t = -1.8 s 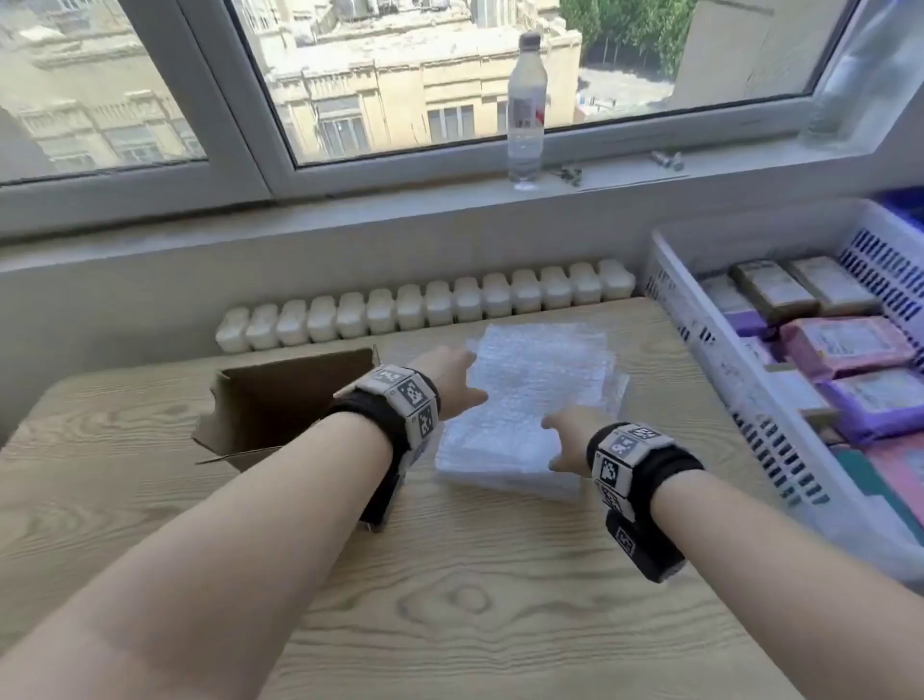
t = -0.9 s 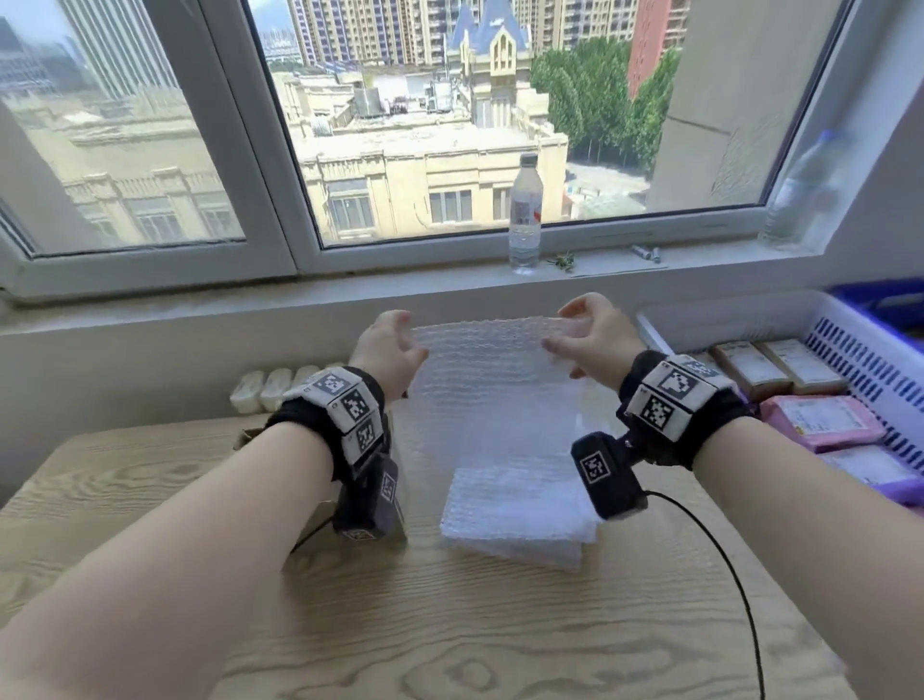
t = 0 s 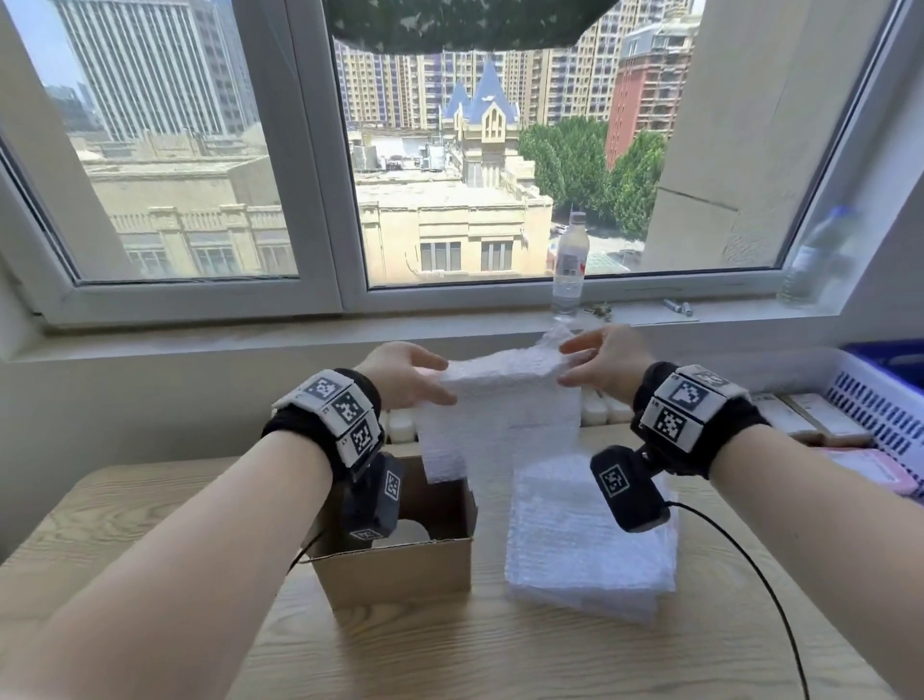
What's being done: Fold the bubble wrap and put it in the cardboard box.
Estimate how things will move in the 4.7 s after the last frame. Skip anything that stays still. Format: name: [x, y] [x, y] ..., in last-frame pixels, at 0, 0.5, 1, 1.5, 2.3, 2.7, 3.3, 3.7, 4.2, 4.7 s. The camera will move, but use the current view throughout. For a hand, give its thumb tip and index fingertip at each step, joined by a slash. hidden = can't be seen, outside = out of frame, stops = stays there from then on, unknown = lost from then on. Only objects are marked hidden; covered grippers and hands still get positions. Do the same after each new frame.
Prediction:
bubble wrap sheet: [498, 414] [482, 414] [482, 402] [480, 401] [484, 404] [476, 423] [485, 435] [474, 414] [466, 405] [433, 429]
left hand: [457, 395]/[449, 367] [431, 366]/[414, 359] [421, 366]/[384, 352] [425, 418]/[419, 375] [473, 390]/[441, 363] [449, 400]/[451, 383] [472, 399]/[472, 403] [463, 398]/[460, 383] [426, 399]/[443, 406] [430, 426]/[417, 417]
right hand: [557, 381]/[559, 355] [533, 350]/[545, 351] [538, 366]/[563, 342] [528, 410]/[521, 371] [490, 395]/[492, 390] [495, 396]/[493, 375] [516, 401]/[491, 387] [488, 408]/[488, 381] [494, 413]/[483, 386] [444, 424]/[459, 401]

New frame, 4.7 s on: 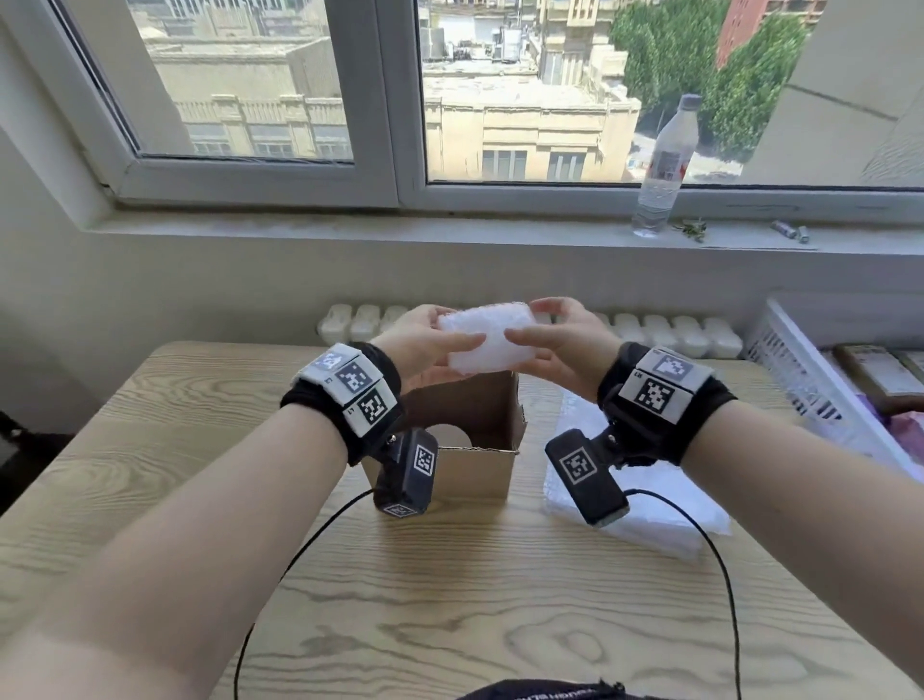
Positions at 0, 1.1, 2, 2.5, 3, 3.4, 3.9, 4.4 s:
bubble wrap sheet: [488, 336] hidden [480, 436] stops
bubble wrap sheet: [638, 483] [638, 483] [638, 483] [638, 483] [638, 483] [638, 483] [651, 453] [644, 343]
left hand: [486, 331]/[473, 320] [452, 527]/[425, 477] [446, 530]/[422, 477] [448, 531]/[423, 477] [449, 512]/[422, 464] [488, 500]/[470, 421] [602, 412]/[586, 332] [578, 268]/[576, 263]
right hand: [503, 331]/[521, 308] [467, 450]/[478, 432] [464, 474]/[473, 463] [453, 483]/[462, 479] [474, 463]/[474, 475] [572, 505]/[598, 524] [676, 407]/[640, 409] [714, 247]/[747, 222]

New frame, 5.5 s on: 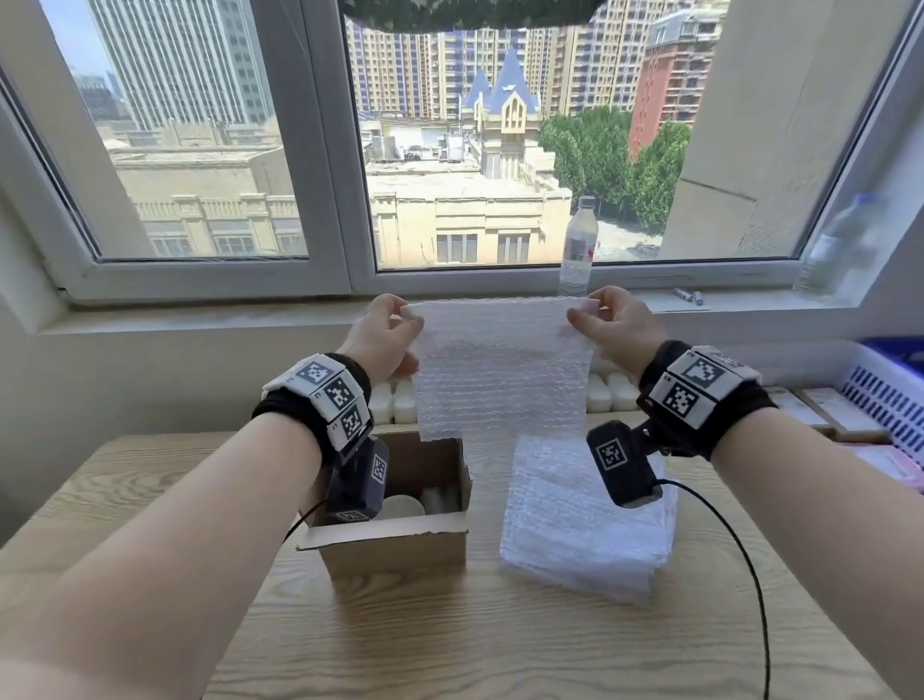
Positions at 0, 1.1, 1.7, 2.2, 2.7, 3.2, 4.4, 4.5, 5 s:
bubble wrap sheet: [501, 368] [487, 347] [479, 355] [484, 379] [470, 383] [469, 387] [463, 352] [459, 355] [401, 419]
left hand: [422, 312]/[413, 312] [414, 317]/[413, 330] [419, 315]/[408, 321] [471, 346]/[450, 324] [449, 340]/[450, 328] [460, 374]/[454, 330] [447, 337]/[444, 350] [435, 328]/[433, 349] [383, 391]/[364, 385]
right hand: [566, 307]/[578, 306] [544, 326]/[562, 337] [528, 377]/[561, 347] [497, 354]/[488, 351] [492, 347]/[474, 325] [494, 366]/[493, 341] [469, 351]/[468, 355] [468, 355]/[463, 360] [397, 402]/[389, 404]

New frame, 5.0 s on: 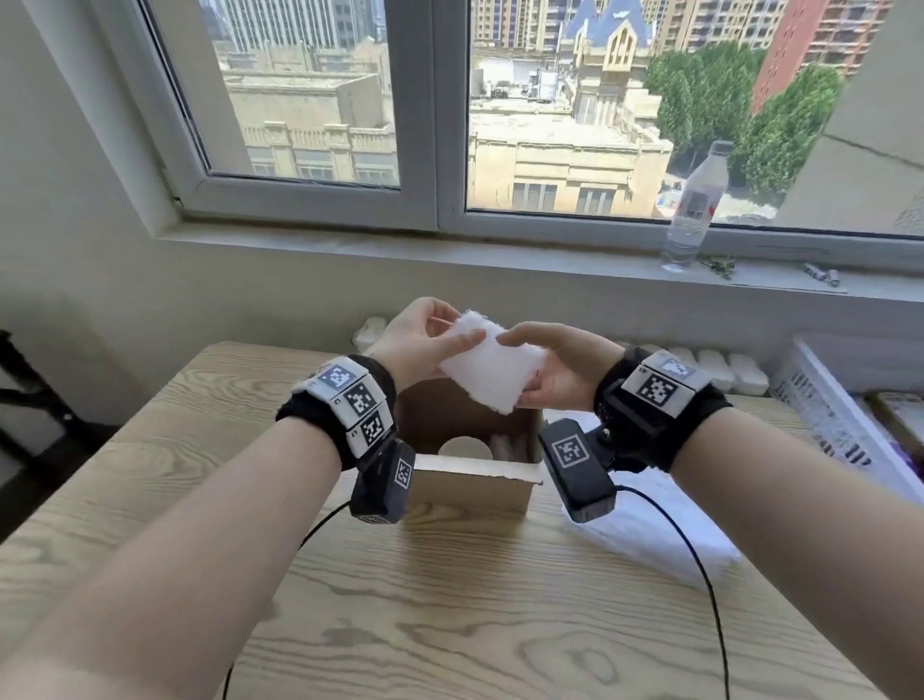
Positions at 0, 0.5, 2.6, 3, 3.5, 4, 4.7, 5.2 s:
bubble wrap sheet: [492, 362] [459, 408] [415, 453] [429, 449] [450, 443] [450, 443] hidden hidden
bubble wrap sheet: [647, 512] [647, 512] [647, 512] [647, 512] [647, 512] [673, 471] [649, 379] [614, 367]
left hand: [480, 331]/[459, 322] [407, 443]/[399, 429] [388, 478]/[390, 476] [439, 434]/[445, 423] [626, 444]/[636, 444] [628, 428]/[633, 418] [591, 309]/[568, 284] [563, 328]/[556, 285]
right hand: [494, 344]/[482, 345] [468, 394]/[458, 390] [414, 463]/[426, 456] [481, 446]/[474, 451] [693, 553]/[702, 568] [705, 492]/[703, 486] [713, 302]/[743, 283] [681, 323]/[690, 299]

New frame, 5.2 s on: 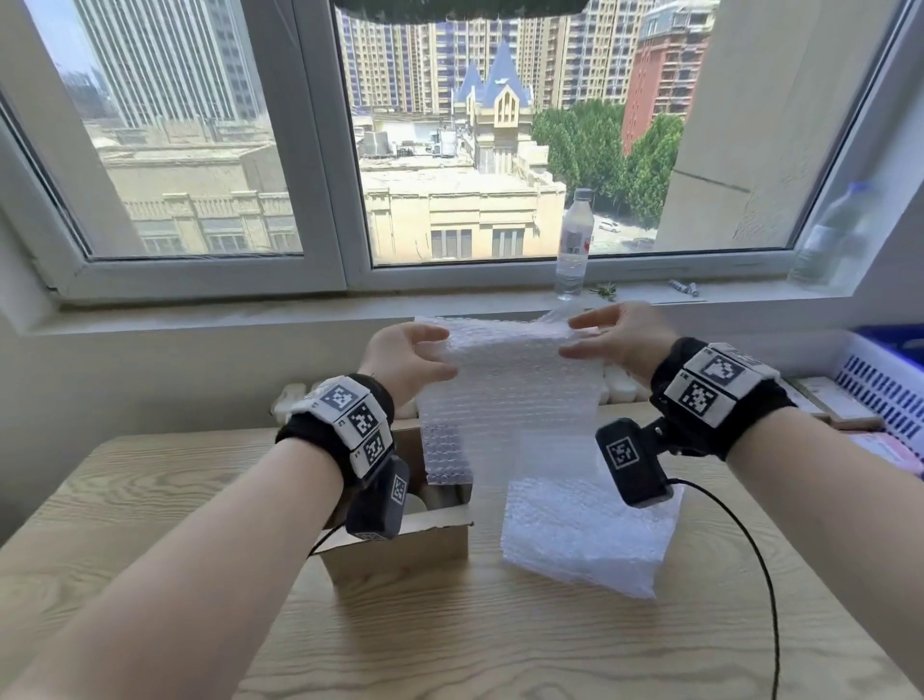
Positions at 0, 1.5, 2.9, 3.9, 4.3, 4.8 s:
bubble wrap sheet: [508, 400] [475, 393] [361, 485] [359, 481] [365, 471] [399, 481]
left hand: [460, 371]/[449, 332] [421, 402]/[428, 369] [425, 534]/[391, 528] [439, 563]/[406, 542] [443, 556]/[406, 538] [440, 532]/[393, 535]
right hand: [558, 352]/[564, 329] [523, 387]/[526, 350] [420, 509]/[419, 501] [418, 530]/[422, 512] [414, 531]/[428, 519] [429, 490]/[431, 501]

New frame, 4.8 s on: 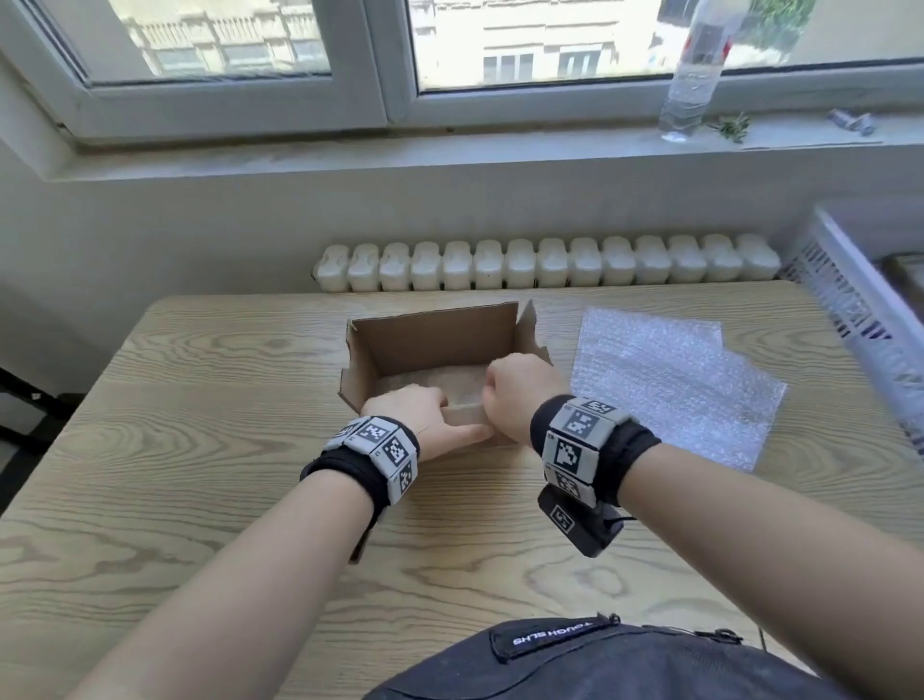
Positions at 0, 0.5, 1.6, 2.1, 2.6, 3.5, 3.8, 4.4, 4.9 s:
bubble wrap sheet: [671, 387] [663, 394] [589, 188] [573, 185] [574, 224] [559, 199] [564, 185] [558, 194] [460, 311]
left hand: [501, 426]/[447, 420] [559, 358]/[543, 333] [510, 113]/[497, 118] [480, 130]/[461, 73] [431, 143]/[462, 117] [466, 166]/[462, 133] [466, 140]/[472, 166] [476, 188]/[442, 163] [399, 314]/[404, 305]
right hand: [489, 380]/[490, 390] [642, 464]/[652, 465] [738, 75]/[779, 52] [703, 121]/[704, 64] [734, 146]/[714, 128] [676, 150]/[686, 96] [687, 128]/[689, 84] [718, 138]/[673, 134] [543, 289]/[521, 281]

